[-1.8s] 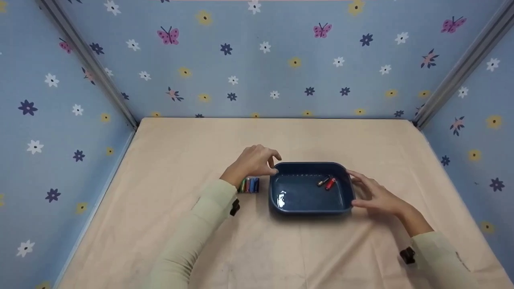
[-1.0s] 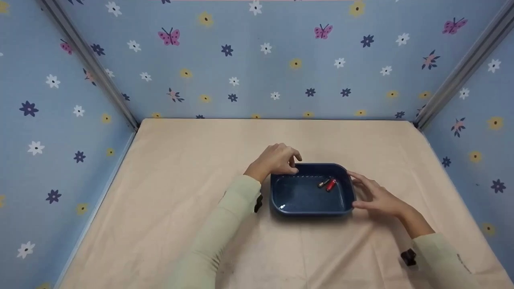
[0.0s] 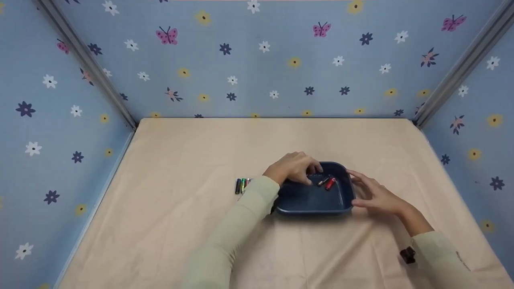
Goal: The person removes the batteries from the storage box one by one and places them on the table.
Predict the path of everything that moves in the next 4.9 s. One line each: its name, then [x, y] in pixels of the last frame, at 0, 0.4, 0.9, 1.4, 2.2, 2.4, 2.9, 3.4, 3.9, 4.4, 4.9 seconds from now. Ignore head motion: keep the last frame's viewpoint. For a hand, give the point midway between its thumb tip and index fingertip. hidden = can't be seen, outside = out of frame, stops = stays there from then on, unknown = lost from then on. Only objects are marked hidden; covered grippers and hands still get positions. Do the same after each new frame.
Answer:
black and gold battery: [324, 181] [324, 181] [324, 181] [324, 181] [324, 181] [323, 182] [320, 185] [317, 186] [319, 183] [318, 179] [303, 173]
left hand: [310, 174] [315, 177] [317, 179] [318, 179] [316, 181] [316, 180] [314, 183] [311, 182] [312, 180] [311, 176] [297, 170]

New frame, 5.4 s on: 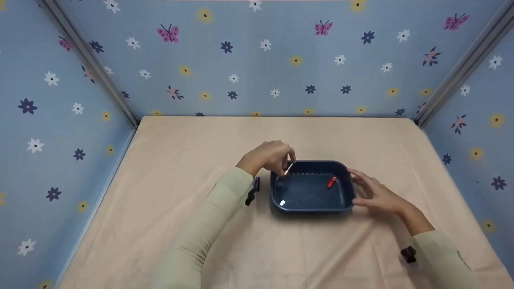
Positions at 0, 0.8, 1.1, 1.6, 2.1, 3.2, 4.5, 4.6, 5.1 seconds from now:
black and gold battery: [288, 168] [265, 165] [251, 166] [241, 166] [236, 172] [234, 184] stops
left hand: [282, 166] [259, 162] [246, 163] [235, 162] [230, 169] [228, 182] [227, 171] [227, 171] [235, 168]

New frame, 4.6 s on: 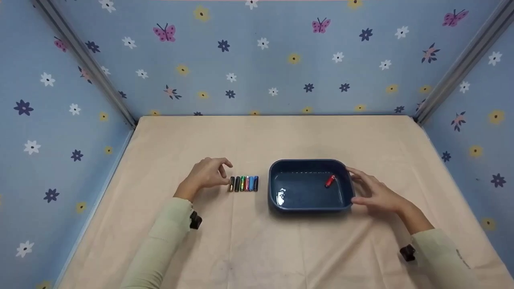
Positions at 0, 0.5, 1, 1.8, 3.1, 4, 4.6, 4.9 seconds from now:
left hand: [225, 171] [233, 167] [246, 166] [273, 164] [307, 168] [320, 173] [324, 178] [325, 179]

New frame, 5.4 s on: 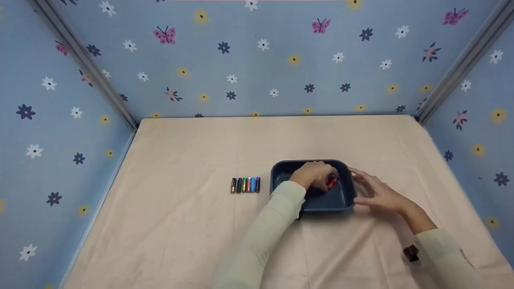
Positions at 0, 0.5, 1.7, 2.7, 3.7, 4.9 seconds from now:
red battery: [332, 183] [329, 185] [317, 182] [298, 173] [268, 168] [229, 179]
left hand: [326, 181] [323, 181] [310, 179] [291, 170] [262, 165] [223, 178]

